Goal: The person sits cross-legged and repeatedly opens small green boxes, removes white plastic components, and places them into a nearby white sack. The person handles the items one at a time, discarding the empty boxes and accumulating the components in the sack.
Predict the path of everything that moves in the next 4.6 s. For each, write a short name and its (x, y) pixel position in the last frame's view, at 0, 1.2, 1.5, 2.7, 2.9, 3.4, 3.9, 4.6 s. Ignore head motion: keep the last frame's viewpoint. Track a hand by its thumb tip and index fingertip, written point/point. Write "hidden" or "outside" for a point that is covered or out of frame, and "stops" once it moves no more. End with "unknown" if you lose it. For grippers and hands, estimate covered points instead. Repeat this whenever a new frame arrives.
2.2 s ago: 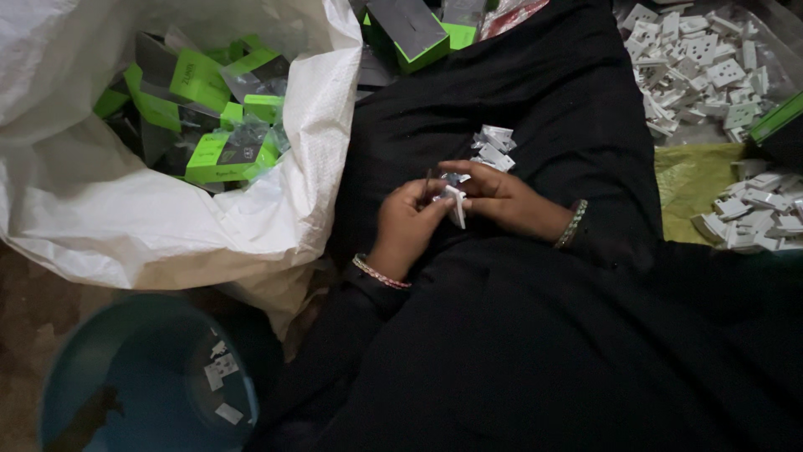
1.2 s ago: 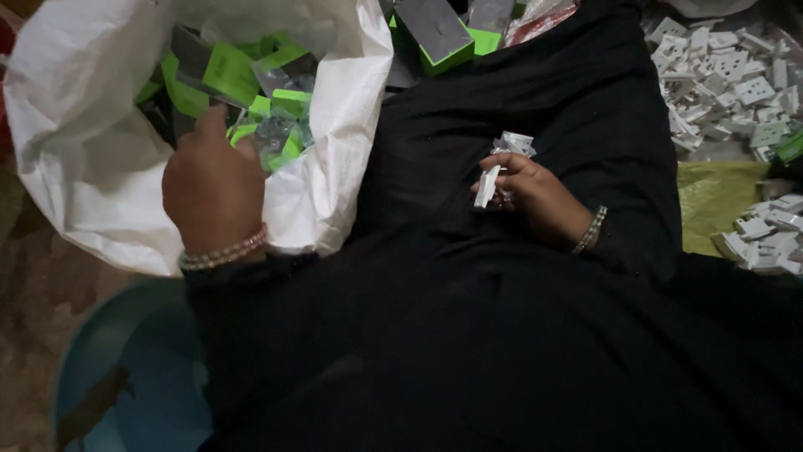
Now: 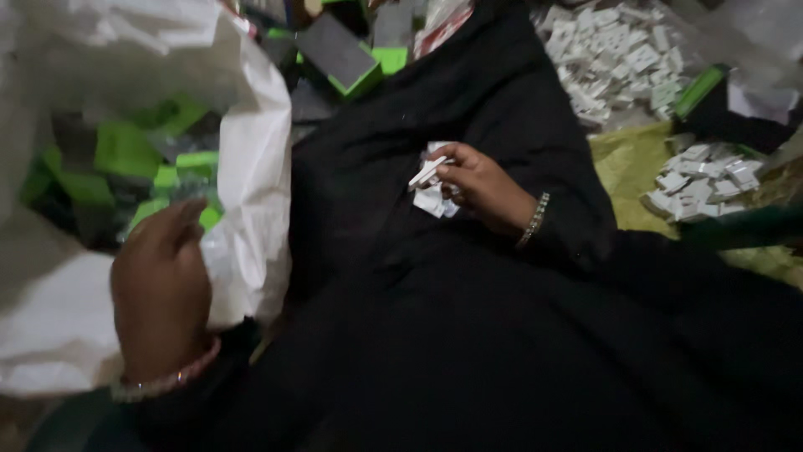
small cutting blade: hidden hidden hidden hidden (175, 263) (283, 248) (369, 237) (402, 251)
left hand: (190, 231)/(198, 205) (172, 248)/(183, 222) (173, 252)/(181, 228) (151, 242)/(165, 228) (121, 238)/(140, 223) (158, 240)/(179, 232) (369, 259)/(364, 249) (404, 261)/(404, 249)
right hand: (441, 169)/(431, 161) outside outside (358, 17)/outside outside outside (393, 258)/(347, 193) (449, 201)/(432, 197)

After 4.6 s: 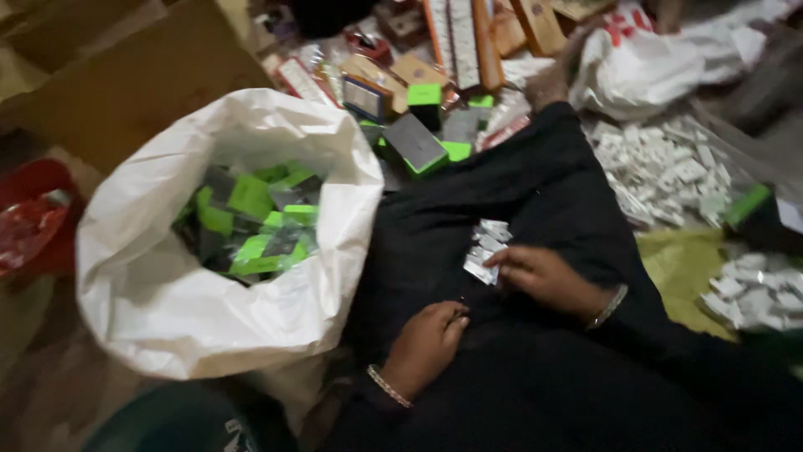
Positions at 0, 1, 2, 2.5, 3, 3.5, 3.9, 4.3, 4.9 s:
white plastic switch: hidden hidden (484, 266) (490, 234) (492, 236) (488, 261) (502, 272) (504, 274) (510, 279)
small cutting blade: (459, 309) (469, 324) (464, 316) hidden hidden hidden hidden hidden hidden
left hand: (461, 318)/(461, 308) (469, 326)/(467, 320) (468, 320)/(465, 311) (459, 289)/(458, 271) (468, 285)/(462, 253) (468, 276)/(465, 262) (512, 300)/(459, 278) (518, 301)/(460, 289) (524, 308)/(487, 306)
right hand: (503, 272)/(488, 267) (645, 227)/(651, 224) (489, 279)/(480, 263) (499, 232)/(492, 207) (506, 224)/(488, 218) (492, 243)/(474, 238) (493, 242)/(479, 251) (492, 245)/(481, 257) (498, 249)/(487, 263)

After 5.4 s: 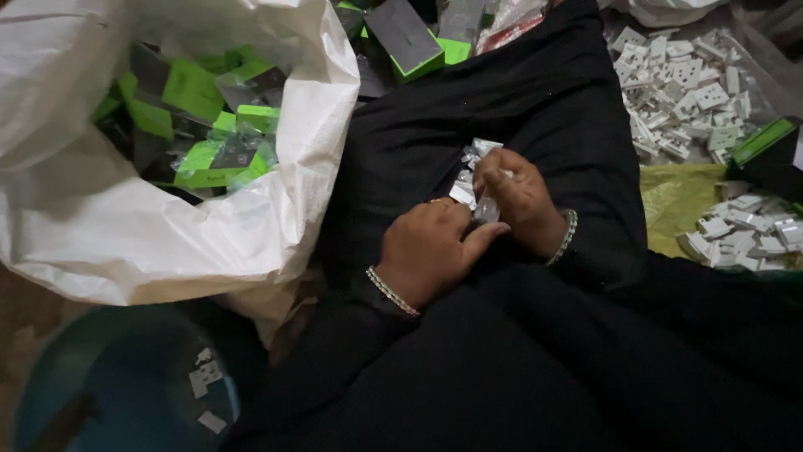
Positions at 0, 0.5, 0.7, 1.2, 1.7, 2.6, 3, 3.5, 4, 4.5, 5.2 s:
white plastic switch: (488, 205) (475, 194) (471, 197) (456, 205) (457, 219) (464, 210) (461, 209) (461, 193) (467, 195) (510, 167) (490, 194)
left hand: (502, 233)/(464, 226) (483, 219)/(457, 167) (483, 218)/(468, 157) (465, 220)/(459, 166) (460, 222)/(460, 174) (464, 220)/(465, 197) (447, 213)/(445, 207) (453, 207)/(451, 185) (461, 212)/(454, 210) (445, 201)/(430, 202) (481, 224)/(474, 224)
right hand: (489, 171)/(482, 188) (489, 168)/(471, 186) (481, 166)/(460, 180) (465, 193)/(446, 196) (456, 200)/(439, 210) (449, 227)/(442, 220) (451, 226)/(442, 208) (469, 190)/(451, 194) (477, 181)/(460, 200) (516, 165)/(498, 159) (495, 185)/(473, 189)

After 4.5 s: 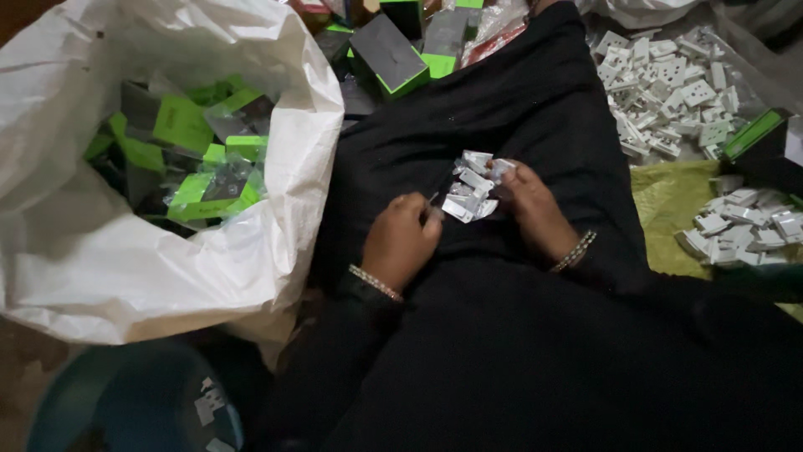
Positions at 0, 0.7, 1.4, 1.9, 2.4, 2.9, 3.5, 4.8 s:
white plastic switch: (502, 171) (483, 200) (459, 209) (461, 221) (463, 227) (463, 220) (457, 219) (465, 221)
clear plastic wrapper: hidden hidden hidden hidden (447, 216) hidden hidden (462, 223)
left hand: (437, 210)/(423, 211) (475, 231)/(468, 232) (458, 215)/(451, 203) (449, 216)/(445, 217) (440, 204)/(441, 209) (456, 215)/(456, 212) (438, 213)/(444, 211) (466, 239)/(466, 204)
right hand: (507, 169)/(489, 164) (488, 189)/(466, 194) (466, 214)/(444, 187) (467, 237)/(455, 212) (472, 244)/(457, 209) (468, 236)/(460, 214) (476, 222)/(463, 217) (467, 235)/(452, 228)

